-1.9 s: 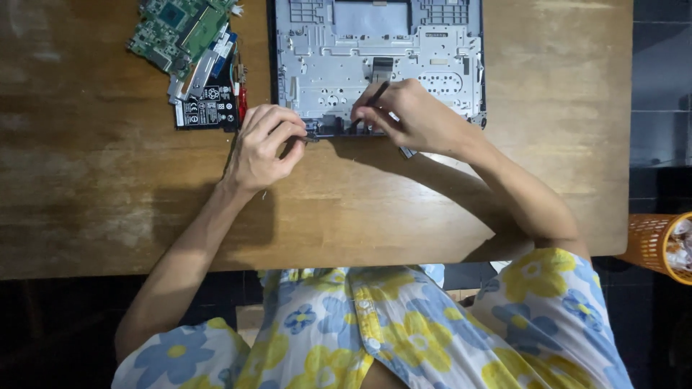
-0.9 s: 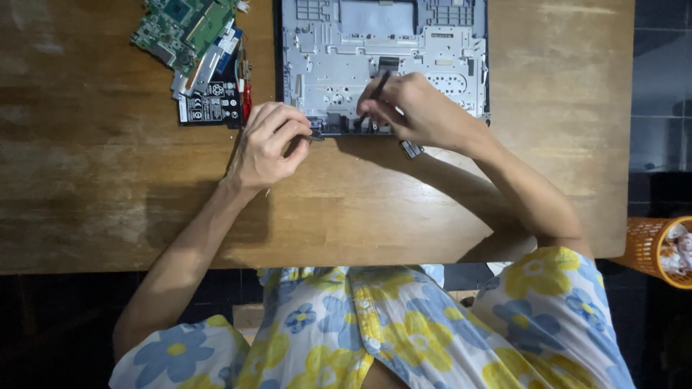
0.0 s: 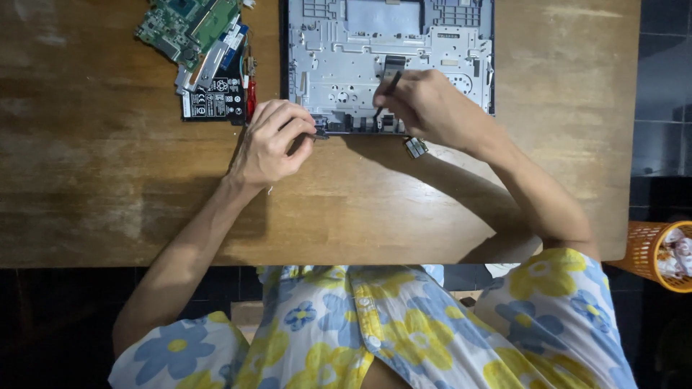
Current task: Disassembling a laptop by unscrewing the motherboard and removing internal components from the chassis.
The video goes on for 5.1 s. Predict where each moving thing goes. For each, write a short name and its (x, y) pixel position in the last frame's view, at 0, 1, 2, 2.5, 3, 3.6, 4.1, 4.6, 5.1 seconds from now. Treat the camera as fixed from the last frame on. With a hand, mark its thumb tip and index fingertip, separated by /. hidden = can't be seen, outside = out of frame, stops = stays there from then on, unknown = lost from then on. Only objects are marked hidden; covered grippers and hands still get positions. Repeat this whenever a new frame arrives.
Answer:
thin black brush: (387, 95) (407, 113) (437, 106) (442, 104) (441, 113) (467, 110) (462, 114) (471, 98) (479, 93)
left hand: (309, 132)/(309, 133) (312, 131)/(313, 132) (369, 132)/(381, 119) (368, 132)/(379, 120) (370, 134)/(380, 121) (360, 132)/(380, 120) (366, 133)/(380, 123) (357, 134)/(381, 122) (357, 135)/(381, 121)
right hand: (377, 102)/(384, 107) (389, 121)/(398, 133) (424, 113)/(419, 123) (433, 109)/(436, 110) (429, 116)/(436, 126) (454, 117)/(461, 132) (445, 119)/(448, 127) (464, 103)/(459, 104) (469, 98)/(464, 104)

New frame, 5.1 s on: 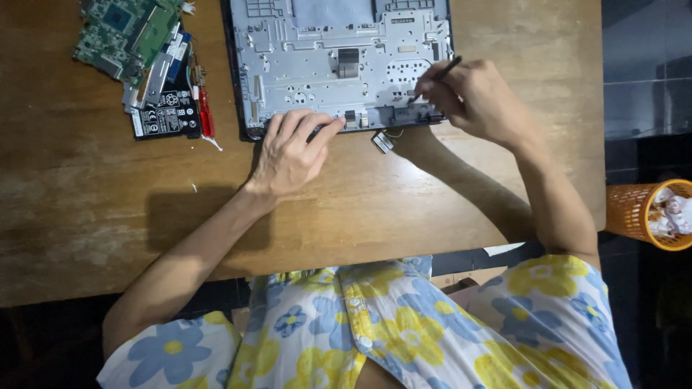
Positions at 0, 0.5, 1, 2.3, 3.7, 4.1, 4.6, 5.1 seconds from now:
thin black brush: (435, 80) (449, 84) (455, 87) (468, 52) (441, 93) (436, 116) (416, 130) (419, 127)
left hand: (320, 135)/(340, 118) (321, 136)/(340, 120) (321, 135)/(340, 119) (319, 134)/(339, 118) (384, 146)/(385, 126) (378, 144)/(379, 137) (369, 130)/(375, 130) (368, 129)/(377, 132)
right hand: (425, 86)/(421, 93) (440, 87)/(445, 94) (447, 93)/(443, 98) (461, 52)/(455, 68) (432, 93)/(424, 106) (421, 119)/(412, 132) (400, 135)/(399, 145) (407, 132)/(404, 145)

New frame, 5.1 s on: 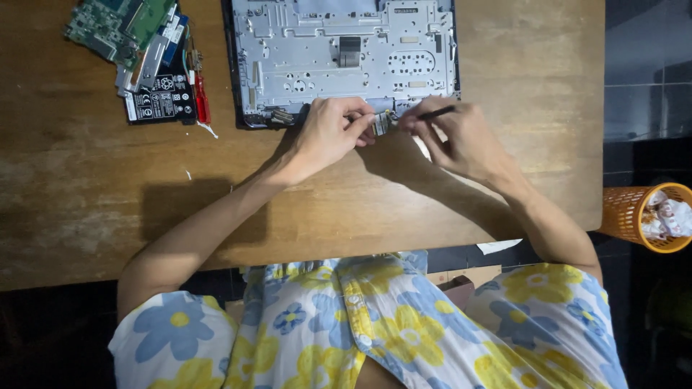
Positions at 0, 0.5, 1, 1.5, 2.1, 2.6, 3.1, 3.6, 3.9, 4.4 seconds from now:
thin black brush: (422, 117) (425, 112) (425, 115) (446, 96) (432, 89) (415, 91) (430, 89) (464, 73) (474, 51) (444, 23)
small wireless card: (379, 124) (381, 124) (380, 124) (383, 121) (388, 131) (385, 138) (384, 140) (387, 141) (382, 129) (384, 134)
left hand: (369, 119)/(378, 122) (369, 120)/(377, 123) (369, 120)/(378, 122) (370, 127)/(382, 125) (380, 143)/(378, 138) (371, 134)/(375, 140) (376, 140)/(375, 140) (377, 142)/(369, 146) (378, 144)/(371, 147) (369, 135)/(382, 121)
right hand: (409, 121)/(406, 134) (411, 118)/(406, 131) (404, 120)/(402, 129) (431, 96)/(416, 107) (416, 92)/(407, 106) (408, 95)/(405, 104) (425, 91)/(419, 100) (456, 77)/(450, 82) (467, 45)/(457, 65) (438, 21)/(441, 45)

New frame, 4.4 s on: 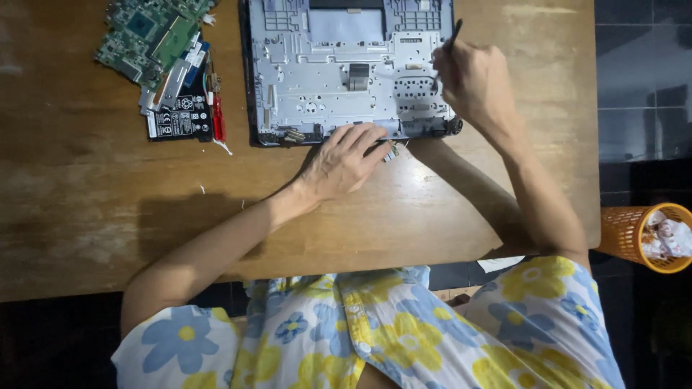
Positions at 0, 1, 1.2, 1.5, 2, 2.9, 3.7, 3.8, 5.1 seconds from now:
thin black brush: (447, 54) outside outside outside outside (334, 6) (439, 1) (456, 10) (356, 91)
green motherboard: (152, 31) (152, 31) (152, 31) (152, 31) (152, 31) (152, 31) (151, 24) (154, 15) (332, 22)
left hand: (376, 155)/(389, 142) (373, 153)/(384, 144) (372, 151)/(384, 142) (371, 151)/(385, 143) (372, 155)/(382, 147) (259, 85)/(257, 82) (119, 40)/(85, 28) (99, 10)/outside (269, 32)/(285, 31)
right hand: (442, 52)/(444, 74) outside outside outside outside/(358, 15) (320, 15)/(327, 28) outside/(408, 13) (439, 1)/(425, 15) (353, 102)/(340, 99)

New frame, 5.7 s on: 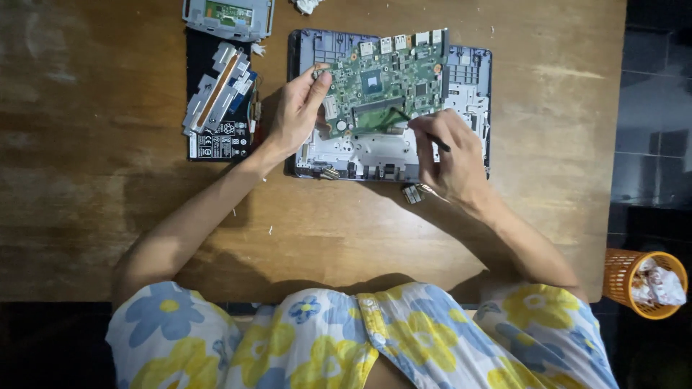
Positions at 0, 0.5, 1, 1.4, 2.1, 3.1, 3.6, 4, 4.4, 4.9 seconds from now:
thin black brush: (421, 129) (396, 143) (392, 124) (370, 138) (370, 136) (378, 102) (368, 113) (365, 99) (389, 105) (390, 106)
green motherboard: (384, 83) (385, 98) (385, 102) stops
left hand: (326, 79)/(339, 75) (334, 85)/(342, 89) (335, 87)/(346, 86) (334, 88)/(344, 86) (335, 89)/(342, 94) (342, 123)/(348, 79) (344, 118)/(347, 80) (349, 117)/(338, 81) (342, 118)/(335, 70) (342, 119)/(334, 69)
right hand: (425, 133)/(414, 130) (400, 146)/(391, 150) (385, 123)/(378, 126) (369, 139)/(370, 146) (364, 136)/(363, 145) (381, 99)/(366, 104) (370, 114)/(364, 117) (372, 103)/(363, 101) (384, 102)/(377, 103) (391, 104)/(384, 106)

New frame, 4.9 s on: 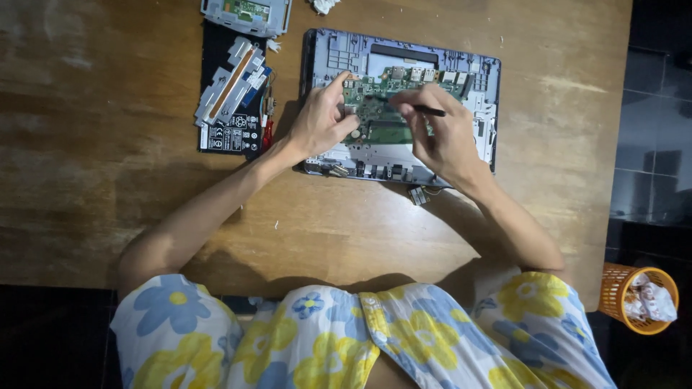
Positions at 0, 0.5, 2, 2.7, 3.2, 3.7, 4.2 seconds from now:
thin black brush: (407, 106) (418, 108) (429, 101) (406, 128) (413, 128) (402, 132) (393, 137)
right hand: (407, 104)/(400, 106) (409, 108)/(405, 111) (430, 99)/(425, 102) (403, 133)/(390, 130) (406, 129)/(398, 128) (398, 134)/(395, 136) (388, 140)/(384, 140)

